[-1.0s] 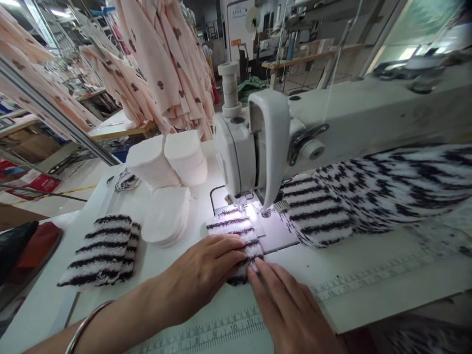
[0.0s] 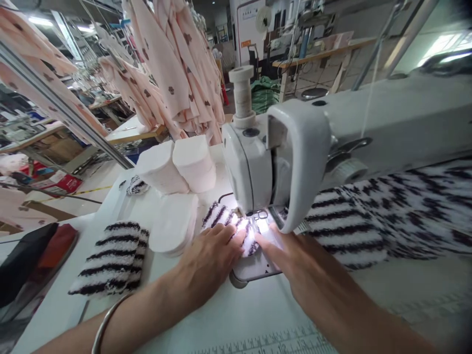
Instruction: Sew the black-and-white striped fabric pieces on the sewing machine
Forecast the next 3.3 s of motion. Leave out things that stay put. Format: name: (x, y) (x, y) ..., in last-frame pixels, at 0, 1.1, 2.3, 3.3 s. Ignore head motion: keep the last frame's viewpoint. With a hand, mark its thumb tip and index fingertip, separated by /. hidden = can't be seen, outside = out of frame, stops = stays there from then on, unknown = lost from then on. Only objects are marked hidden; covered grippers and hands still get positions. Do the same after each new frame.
black-and-white striped fabric piece: (230, 226) (234, 248) (238, 244) (230, 218)
left hand: (239, 246)/(248, 237) (228, 246)/(240, 246) (237, 279)/(247, 278) (242, 257)/(255, 239)
right hand: (281, 247)/(261, 246) (273, 276)/(245, 245) (319, 305)/(276, 269) (289, 262)/(259, 242)

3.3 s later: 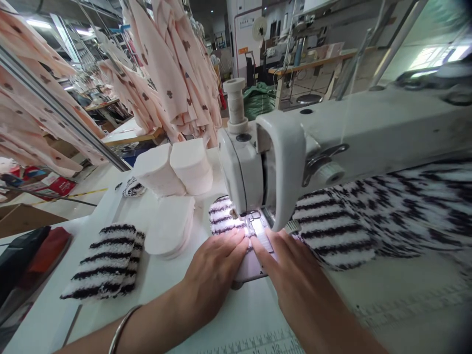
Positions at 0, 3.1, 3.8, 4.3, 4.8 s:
black-and-white striped fabric piece: (226, 220) (214, 342) (91, 317) (96, 261) (96, 261)
pale pink lining piece: (169, 223) (169, 223) (169, 223) (169, 223) (198, 240)
left hand: (238, 258)/(251, 241) (190, 348)/(219, 348) (65, 296)/(90, 277) (146, 243)/(150, 240) (194, 253)/(190, 258)
right hand: (283, 263)/(254, 243) (201, 291)/(216, 317) outside/(165, 308) unknown

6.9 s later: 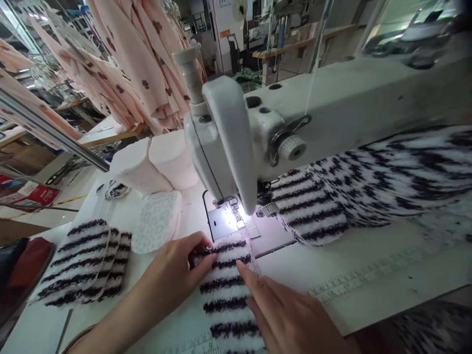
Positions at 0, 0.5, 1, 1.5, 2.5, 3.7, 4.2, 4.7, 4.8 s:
black-and-white striped fabric piece: (229, 298) (236, 291) (238, 263) (239, 260) (230, 254) (220, 222) (218, 224) (217, 239) (217, 239)
left hand: (217, 256)/(212, 260) (219, 258)/(227, 241) (226, 253)/(239, 228) (224, 250)/(238, 234) (228, 284)/(246, 276) (220, 234)/(230, 226) (218, 232)/(228, 225) (215, 234)/(227, 232) (211, 238)/(225, 235)
right hand: (262, 296)/(239, 263) (270, 291)/(250, 262) (261, 252)/(239, 230) (272, 248)/(241, 230) (279, 318)/(244, 282) (262, 234)/(239, 225) (258, 258)/(234, 235) (254, 261)/(229, 232) (255, 263)/(229, 234)

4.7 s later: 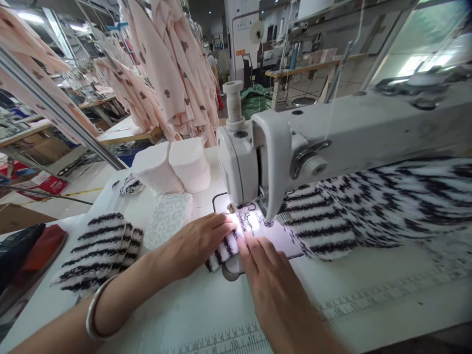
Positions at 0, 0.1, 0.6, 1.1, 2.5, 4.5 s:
black-and-white striped fabric piece: (225, 244) (225, 243) (241, 243) (235, 237) (222, 214) outside
left hand: (226, 238)/(236, 237) (222, 241)/(235, 240) (235, 248)/(240, 240) (239, 266)/(245, 265) (236, 242)/(246, 230) (225, 352)/(219, 352)
right hand: (262, 268)/(239, 237) (263, 270)/(239, 240) (272, 244)/(247, 233) (311, 296)/(269, 262) (278, 253)/(250, 233) outside

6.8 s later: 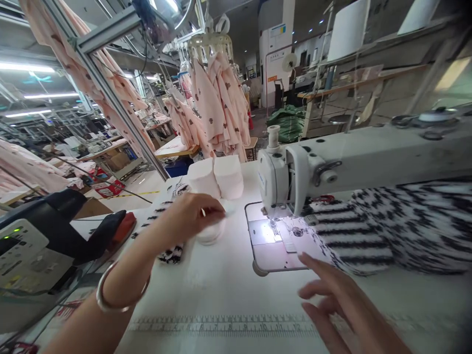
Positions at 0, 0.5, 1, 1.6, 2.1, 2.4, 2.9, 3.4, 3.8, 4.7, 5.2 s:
black-and-white striped fabric piece: (345, 236) (345, 236) (345, 236) (326, 266) (272, 288) (272, 291) (268, 292) (260, 294) (266, 292) (277, 263) (267, 259)
grey-patterned white sheet: (220, 211) hidden outside outside hidden hidden hidden hidden hidden hidden hidden
pale pink lining piece: hidden (229, 216) (236, 223) hidden hidden hidden hidden hidden hidden hidden hidden

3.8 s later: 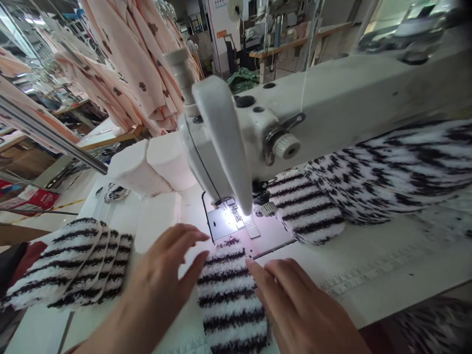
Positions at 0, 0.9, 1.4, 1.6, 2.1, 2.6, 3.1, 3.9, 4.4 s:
black-and-white striped fabric piece: (230, 297) (241, 253) (231, 252) (230, 253) (227, 237) (220, 219) (217, 225) (220, 237) (232, 236)
left hand: (209, 257)/(213, 245) (225, 248)/(236, 225) (218, 273)/(221, 278) (221, 276)/(232, 271) (222, 266)/(240, 253) (218, 239)/(232, 224) (218, 230)/(224, 231) (220, 236)/(227, 237) (231, 245)/(238, 232)
right hand: (263, 293)/(242, 263) (266, 247)/(238, 226) (274, 262)/(246, 261) (271, 281)/(241, 267) (262, 292)/(234, 264) (253, 258)/(229, 239) (265, 241)/(237, 230) (253, 258)/(229, 233) (260, 236)/(242, 230)

